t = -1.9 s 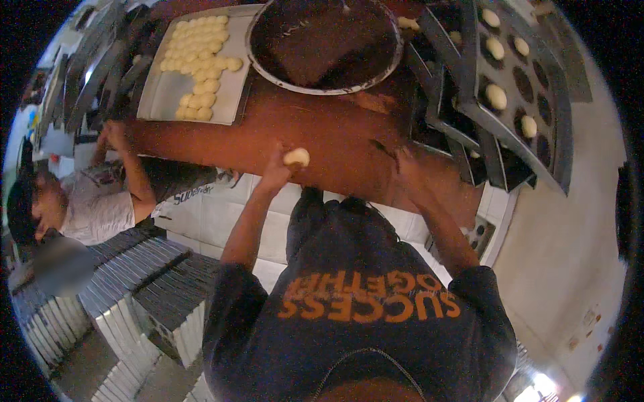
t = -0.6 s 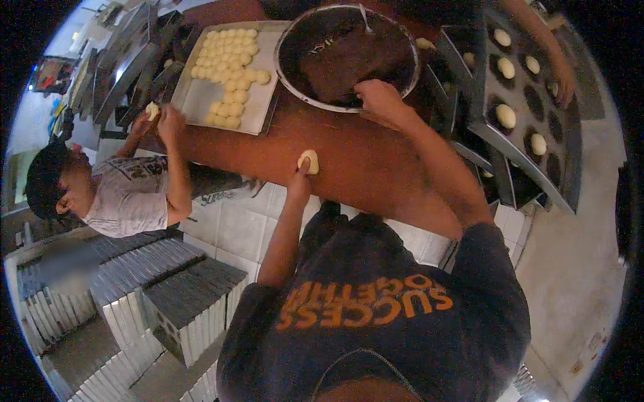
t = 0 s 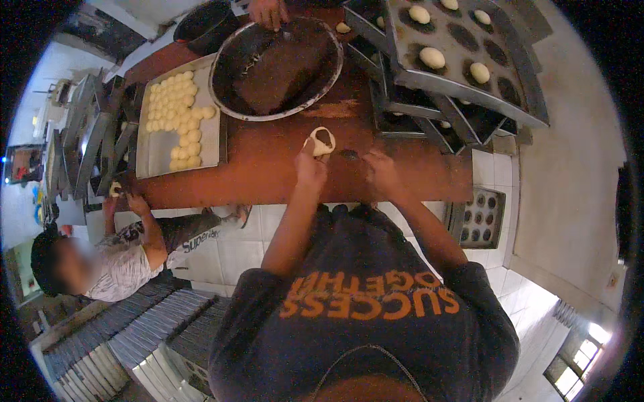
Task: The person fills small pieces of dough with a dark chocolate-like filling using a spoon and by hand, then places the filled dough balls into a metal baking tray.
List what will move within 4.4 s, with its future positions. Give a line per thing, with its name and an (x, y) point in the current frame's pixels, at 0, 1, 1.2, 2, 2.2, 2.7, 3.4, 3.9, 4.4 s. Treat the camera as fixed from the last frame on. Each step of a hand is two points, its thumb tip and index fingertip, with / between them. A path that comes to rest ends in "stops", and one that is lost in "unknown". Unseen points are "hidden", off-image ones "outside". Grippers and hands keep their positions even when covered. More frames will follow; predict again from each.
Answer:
pale dough ball: (321, 142) (383, 152) (397, 155) (394, 151) (392, 149) (399, 143) (435, 162) (451, 170) (448, 157)
metal spoon: (358, 157) hidden hidden hidden hidden hidden (383, 172) stops
left hand: (310, 138)/(316, 134) (376, 144)/(382, 136) (408, 152)/(401, 144) (406, 145)/(407, 142) (408, 147)/(405, 142) (406, 144)/(412, 143) (449, 169)/(448, 161) (463, 181)/(461, 173) (462, 168)/(463, 161)
right hand: (370, 166)/(363, 153) (394, 165)/(395, 147) (409, 168)/(411, 152) (413, 163)/(418, 154) (409, 159)/(414, 149) (414, 161)/(421, 149) (451, 178)/(459, 168) (460, 189)/(469, 179) (464, 179)/(475, 172)

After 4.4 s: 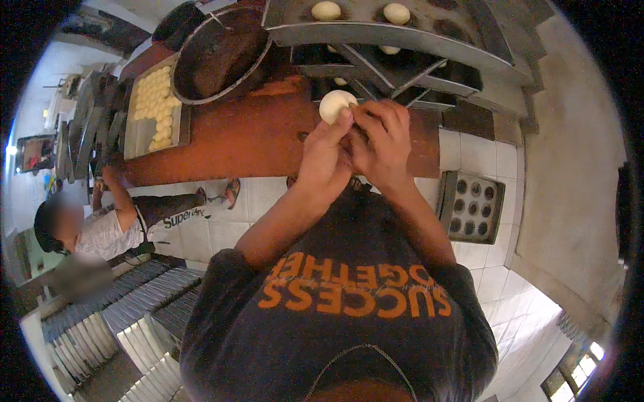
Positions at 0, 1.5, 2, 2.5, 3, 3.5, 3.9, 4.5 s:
pale dough ball: (338, 108) (416, 127) (455, 88) (455, 33) stops
pale dough ball: (176, 101) (176, 101) (176, 101) (176, 101) (176, 101) (173, 113) (239, 161) (223, 167)
metal spoon: (305, 137) (305, 137) (305, 137) (305, 137) (305, 137) (328, 148) (321, 135) (227, 68)
left hand: (344, 114)/(354, 108) (410, 133)/(413, 112) (273, 138)/(274, 129) (230, 145)/(234, 139) (179, 119)/(170, 114) (175, 109)/(173, 105) (242, 167)/(238, 162) (215, 164)/(222, 160)
right hand: (355, 127)/(358, 115) (437, 120)/(416, 112) (461, 87)/(458, 69) (469, 31)/(472, 27) (306, 123)/(309, 115) (333, 158)/(334, 150) (317, 141)/(313, 126) (228, 67)/(229, 64)

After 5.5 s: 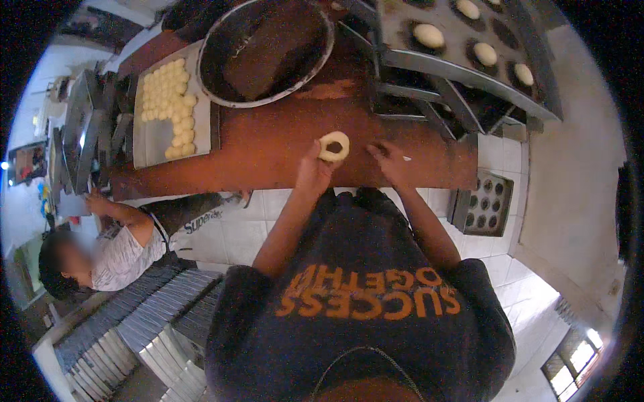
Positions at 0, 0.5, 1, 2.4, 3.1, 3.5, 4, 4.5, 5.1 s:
pale dough ball: (334, 147) (396, 145) (452, 167) (394, 235) (516, 219) (539, 228) (536, 216) (537, 208) (451, 220)
left hand: (316, 140)/(331, 138) (375, 146)/(391, 137) (453, 164)/(450, 161) (405, 234)/(407, 227) (511, 215)/(510, 215) (533, 224)/(532, 221) (531, 215)/(529, 211) (528, 208)/(526, 200) (444, 214)/(439, 211)
right hand: (369, 152)/(371, 144) (399, 154)/(398, 143) (452, 173)/(456, 166) (407, 243)/(409, 238) (512, 231)/(521, 227) (532, 234)/(541, 232) (531, 224)/(538, 222) (531, 217)/(537, 214) (455, 222)/(455, 220)

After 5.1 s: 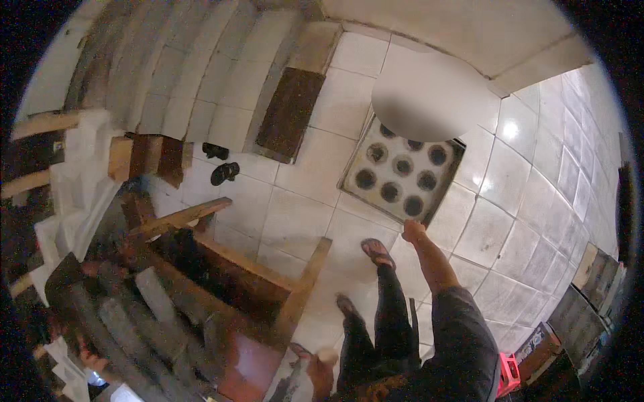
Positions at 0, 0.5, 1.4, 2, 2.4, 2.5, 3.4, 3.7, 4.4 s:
pale dough ball: (327, 357) (321, 348) outside outside outside outside outside outside outside
nine-cup metal baking tray: (402, 166) (411, 161) (92, 392) (137, 393) stops
left hand: (320, 356)/(320, 350) (327, 352)/(324, 349) outside outside outside outside outside outside outside
right hand: (406, 233)/(408, 224) (419, 216)/(421, 214) outside outside outside outside outside outside outside

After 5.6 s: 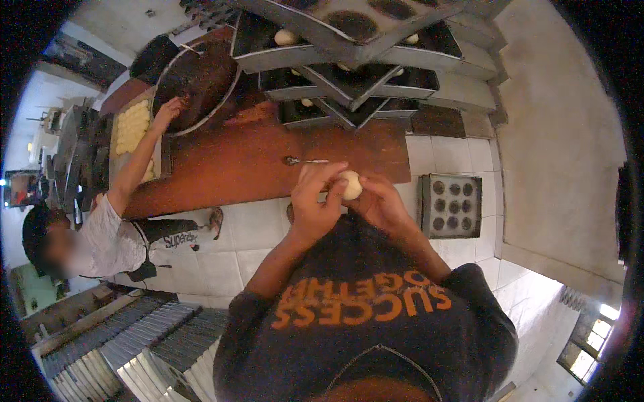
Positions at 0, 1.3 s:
pale dough ball: (349, 185) (397, 133)
left hand: (341, 182)/(338, 167) (322, 177)/(315, 161)
right hand: (363, 175)/(347, 170) (402, 133)/(379, 105)

